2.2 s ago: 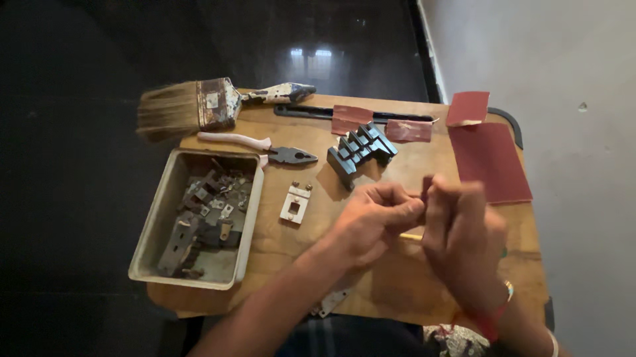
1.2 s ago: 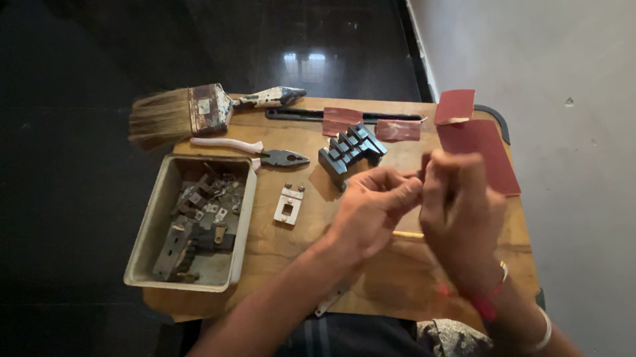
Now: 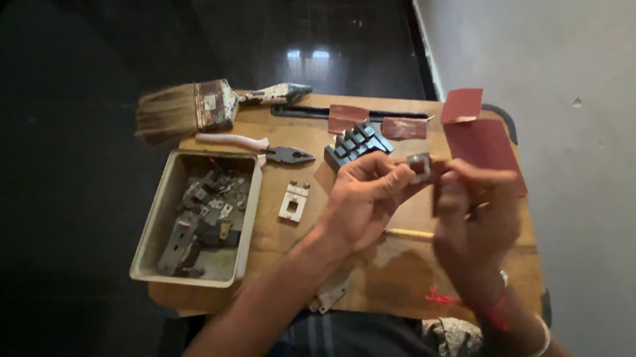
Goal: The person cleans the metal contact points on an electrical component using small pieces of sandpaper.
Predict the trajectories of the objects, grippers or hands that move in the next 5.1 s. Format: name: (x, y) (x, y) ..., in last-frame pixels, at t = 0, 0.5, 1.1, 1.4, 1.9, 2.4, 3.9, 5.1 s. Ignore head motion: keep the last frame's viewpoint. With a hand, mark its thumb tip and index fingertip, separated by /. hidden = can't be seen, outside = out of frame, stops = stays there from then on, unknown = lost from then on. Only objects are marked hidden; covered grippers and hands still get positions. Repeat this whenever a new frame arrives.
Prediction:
small metal contact plate: (418, 168) (418, 171) (424, 179) (423, 181) (426, 183) (399, 200) hidden hidden
small folded red sandpaper piece: (437, 190) (425, 179) (437, 162) (433, 169) (444, 158) (438, 184) (417, 212) (410, 224)
left hand: (401, 169)/(398, 176) (406, 185)/(401, 193) (416, 198)/(419, 200) (419, 199)/(422, 198) (413, 201)/(413, 210) (390, 204)/(386, 199) (414, 207)/(405, 190) (403, 214)/(405, 207)
right hand: (452, 177)/(461, 169) (424, 181)/(434, 177) (450, 158)/(458, 156) (443, 166)/(453, 167) (453, 153)/(461, 152) (447, 167)/(436, 171) (433, 186)/(422, 196) (421, 206)/(415, 202)

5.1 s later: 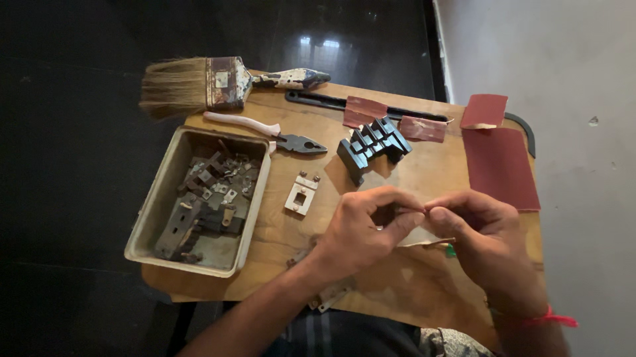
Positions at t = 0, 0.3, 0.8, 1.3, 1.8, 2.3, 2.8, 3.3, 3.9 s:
small metal contact plate: hidden hidden hidden hidden hidden hidden (411, 208) (437, 193) (446, 193)
small folded red sandpaper piece: (422, 228) (415, 229) (422, 224) (415, 212) (414, 214) (439, 199) (464, 187) (449, 190) (461, 200)
left hand: (418, 218)/(420, 211) (418, 214)/(422, 209) (419, 220)/(423, 207) (420, 220)/(423, 205) (417, 224)/(422, 207) (429, 204)/(433, 185) (401, 205)/(402, 195) (432, 194)/(431, 200) (434, 188)/(436, 191)
right hand: (435, 210)/(429, 206) (431, 220)/(433, 210) (433, 220)/(434, 207) (435, 224)/(435, 218) (436, 222)/(437, 212) (454, 201)/(451, 202) (468, 194)/(466, 193) (447, 205)/(466, 184) (462, 205)/(470, 188)

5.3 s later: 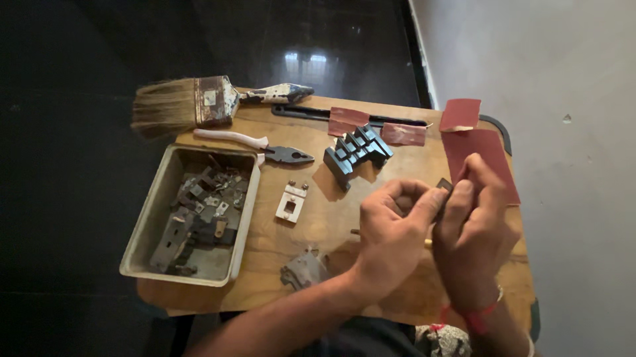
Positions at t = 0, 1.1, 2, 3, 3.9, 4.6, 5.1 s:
small metal contact plate: (443, 188) (453, 187) (452, 178) (441, 204) (427, 193) (427, 189) (418, 189)
small folded red sandpaper piece: (461, 176) (474, 173) (458, 189) (447, 186) (440, 189) (439, 182) (436, 191)
left hand: (437, 192)/(435, 196) (445, 184)/(444, 188) (442, 182)/(442, 186) (432, 191)/(444, 200) (419, 193)/(425, 192) (420, 198)/(423, 200) (405, 187)/(412, 190)
right hand: (467, 181)/(473, 165) (478, 181)/(488, 167) (452, 198)/(468, 182) (456, 201)/(453, 169) (438, 202)/(453, 178) (440, 192)/(452, 177) (438, 200)/(449, 183)

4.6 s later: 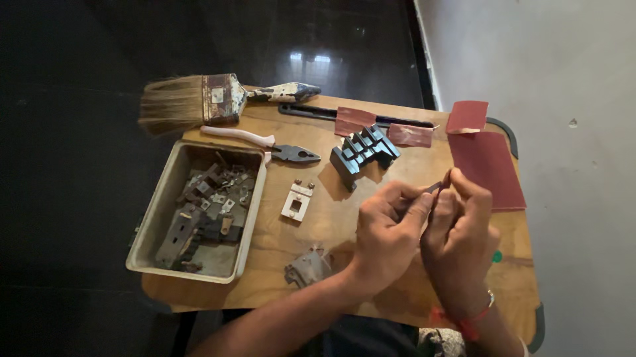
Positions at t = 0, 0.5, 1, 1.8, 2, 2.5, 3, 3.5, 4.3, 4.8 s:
small metal contact plate: (433, 189) (424, 189) (427, 190) (434, 189) (436, 189) (414, 164) (403, 172) (403, 178) (402, 175) (410, 178)
small folded red sandpaper piece: (445, 182) (443, 191) (435, 189) (444, 179) (449, 170) (422, 159) (409, 168) (410, 172) (409, 170) (417, 165)
left hand: (427, 198)/(429, 200) (412, 187)/(419, 190) (423, 199)/(426, 204) (427, 200)/(428, 203) (430, 201)/(432, 203) (413, 175)/(413, 174) (398, 177)/(417, 159) (400, 185)/(414, 159) (398, 181)/(407, 169) (410, 188)/(420, 173)
right hand: (446, 193)/(458, 177) (445, 200)/(456, 183) (434, 201)/(443, 185) (447, 189)/(454, 172) (455, 176)/(460, 161) (427, 161)/(431, 145) (418, 174)/(418, 157) (419, 180)/(419, 162) (415, 176)/(416, 159) (424, 170)/(426, 152)

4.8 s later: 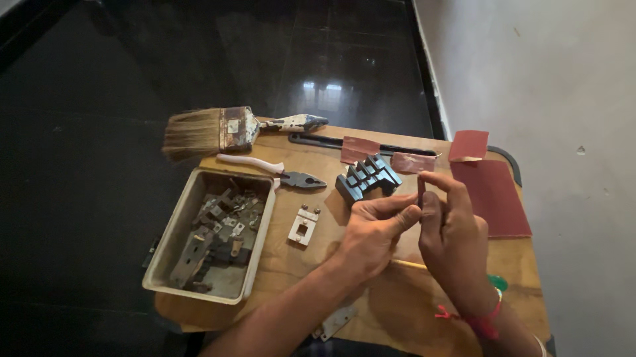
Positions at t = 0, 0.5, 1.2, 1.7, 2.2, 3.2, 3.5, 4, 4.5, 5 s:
small metal contact plate: (415, 201) (414, 204) (419, 202) (412, 199) (405, 194) (403, 203) (403, 202) (400, 194) (401, 188) (397, 188)
small folded red sandpaper piece: (421, 189) (419, 189) (424, 189) (418, 187) (410, 192) (407, 189) (407, 188) (407, 195) (414, 187) (407, 194)
left hand: (415, 211)/(424, 196) (409, 207)/(419, 199) (417, 213)/(425, 200) (405, 208)/(415, 202) (403, 205)/(408, 191) (401, 208)/(408, 202) (403, 204)/(409, 204) (392, 205)/(402, 193) (388, 201)/(398, 176) (386, 198)/(400, 191)
right hand: (428, 194)/(430, 177) (426, 194)/(428, 177) (431, 194)/(431, 177) (423, 192)/(424, 175) (414, 200)/(418, 182) (415, 197)/(416, 179) (414, 193)/(414, 176) (409, 203)/(414, 184) (416, 195)/(419, 175) (408, 203)/(414, 182)

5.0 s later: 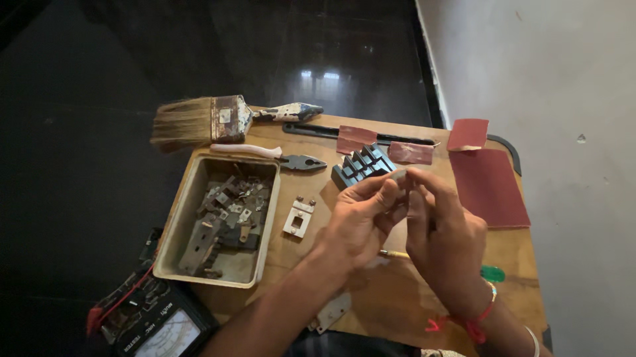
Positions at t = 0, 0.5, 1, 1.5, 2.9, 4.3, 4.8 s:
small metal contact plate: (399, 178) (408, 190) (396, 184) (406, 192) (403, 179) (402, 183) (412, 187)
small folded red sandpaper piece: (409, 182) (413, 178) (404, 193) (409, 190) (415, 184) (407, 184) (423, 172)
left hand: (387, 187)/(401, 180) (400, 198)/(408, 194) (391, 189)/(398, 189) (395, 197)/(402, 195) (390, 187)/(405, 172) (395, 189)/(407, 167) (399, 197)/(412, 184)
right hand: (411, 192)/(417, 171) (416, 186)/(418, 167) (405, 199)/(406, 180) (410, 197)/(412, 180) (418, 190)/(421, 174) (409, 194)/(412, 175) (425, 178)/(426, 162)

